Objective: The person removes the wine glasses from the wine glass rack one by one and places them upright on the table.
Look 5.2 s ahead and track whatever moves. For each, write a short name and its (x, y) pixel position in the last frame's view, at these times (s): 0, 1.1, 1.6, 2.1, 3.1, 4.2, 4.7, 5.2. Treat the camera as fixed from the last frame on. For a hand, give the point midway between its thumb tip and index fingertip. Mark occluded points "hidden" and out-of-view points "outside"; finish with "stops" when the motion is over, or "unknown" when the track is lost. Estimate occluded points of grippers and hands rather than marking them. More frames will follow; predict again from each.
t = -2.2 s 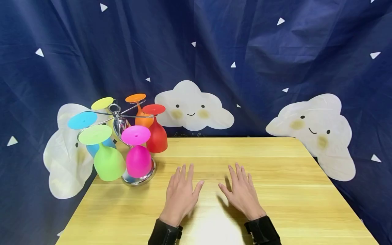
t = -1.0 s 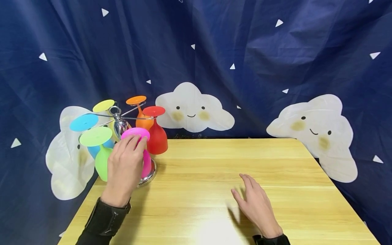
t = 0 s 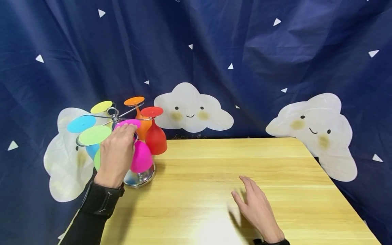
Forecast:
pink plastic wine glass: (138, 150) (190, 155) (182, 158) (203, 186) (215, 196) (255, 165) (289, 150) (307, 147)
left hand: (132, 131) (158, 139) (182, 173) (201, 199) (208, 208) (202, 201) (192, 198) (190, 199)
right hand: (236, 184) (236, 185) (235, 186) (228, 189) (213, 206) (250, 175) (281, 159) (303, 158)

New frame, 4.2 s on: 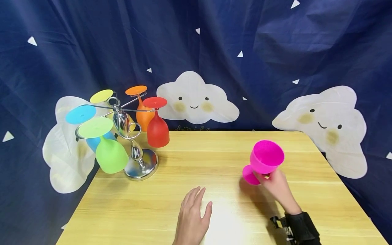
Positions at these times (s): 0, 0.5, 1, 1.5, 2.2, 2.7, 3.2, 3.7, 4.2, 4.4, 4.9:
pink plastic wine glass: (264, 162) (299, 146) (317, 143) (323, 143) stops
red plastic wine glass: (157, 127) (157, 127) (157, 127) (157, 127) (157, 127) (157, 127) (157, 127) (164, 134) (165, 134) (165, 134) (163, 136)
left hand: (208, 197) (197, 194) (195, 194) (197, 195) (196, 196) (191, 181) (180, 144) (167, 106) (162, 109) (161, 110) (155, 111)
right hand: (257, 171) (288, 154) (311, 154) (317, 154) (320, 159) (290, 177) (256, 198) (255, 208) (254, 209) (253, 208) (251, 210)

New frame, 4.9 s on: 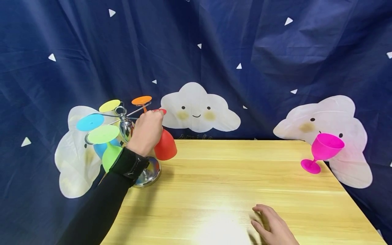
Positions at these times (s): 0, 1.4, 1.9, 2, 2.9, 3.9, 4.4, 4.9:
red plastic wine glass: (165, 142) (162, 130) (176, 132) (182, 133) (216, 128) (225, 181) (226, 193) (226, 193)
left hand: (158, 119) (157, 107) (169, 109) (171, 109) (191, 129) (216, 189) (221, 204) (221, 207)
right hand: (252, 216) (251, 215) (250, 215) (250, 215) (244, 212) (233, 195) (224, 203) (225, 204)

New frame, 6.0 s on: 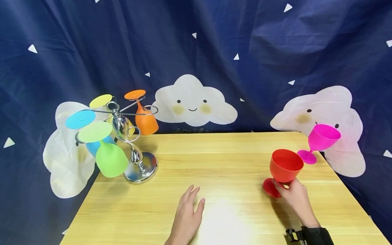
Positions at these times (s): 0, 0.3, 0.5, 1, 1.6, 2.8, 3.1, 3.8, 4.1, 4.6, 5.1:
red plastic wine glass: (284, 171) (295, 172) (304, 171) (324, 167) (335, 163) stops
green plastic wine glass: (109, 154) (109, 154) (109, 154) (109, 154) (109, 154) (109, 154) (109, 154) (114, 158) (112, 157) (103, 150) (119, 152)
left hand: (202, 195) (201, 197) (203, 198) (206, 201) (207, 202) (165, 176) (148, 168) (104, 133) (94, 133) (82, 125) (105, 126)
right hand: (279, 182) (289, 183) (298, 182) (316, 177) (328, 174) (327, 182) (304, 185) (271, 194) stops

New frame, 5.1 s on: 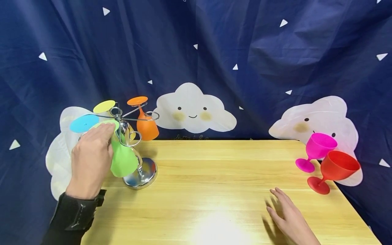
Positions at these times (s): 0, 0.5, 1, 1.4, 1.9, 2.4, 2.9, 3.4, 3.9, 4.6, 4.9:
green plastic wine glass: (121, 155) (143, 170) (169, 174) (188, 182) (202, 197) (211, 205) (219, 204) (234, 194) (256, 176) (276, 156) (283, 153)
left hand: (109, 129) (126, 145) (134, 148) (164, 169) (201, 202) (210, 215) (213, 215) (209, 216) (199, 216) (200, 218) (202, 220)
right hand: (269, 200) (264, 199) (258, 197) (251, 195) (234, 196) (216, 213) (216, 215) (228, 202) (251, 186) (271, 167) (277, 164)

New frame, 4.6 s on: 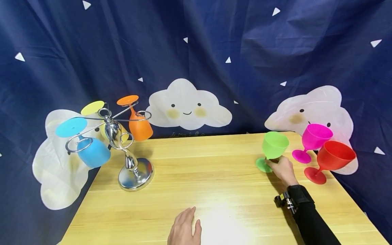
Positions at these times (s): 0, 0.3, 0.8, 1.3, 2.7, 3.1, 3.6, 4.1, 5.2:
green plastic wine glass: (273, 150) (279, 146) (290, 144) stops
orange plastic wine glass: (138, 122) (138, 122) (138, 122) (138, 122) (138, 122) (138, 124) (141, 123) (144, 124) (130, 125)
left hand: (198, 217) (200, 219) (201, 219) (199, 218) (150, 96) (134, 104) (134, 103) (135, 103) (123, 101)
right hand: (268, 161) (274, 158) (284, 156) (286, 155) (264, 181) (260, 185) stops

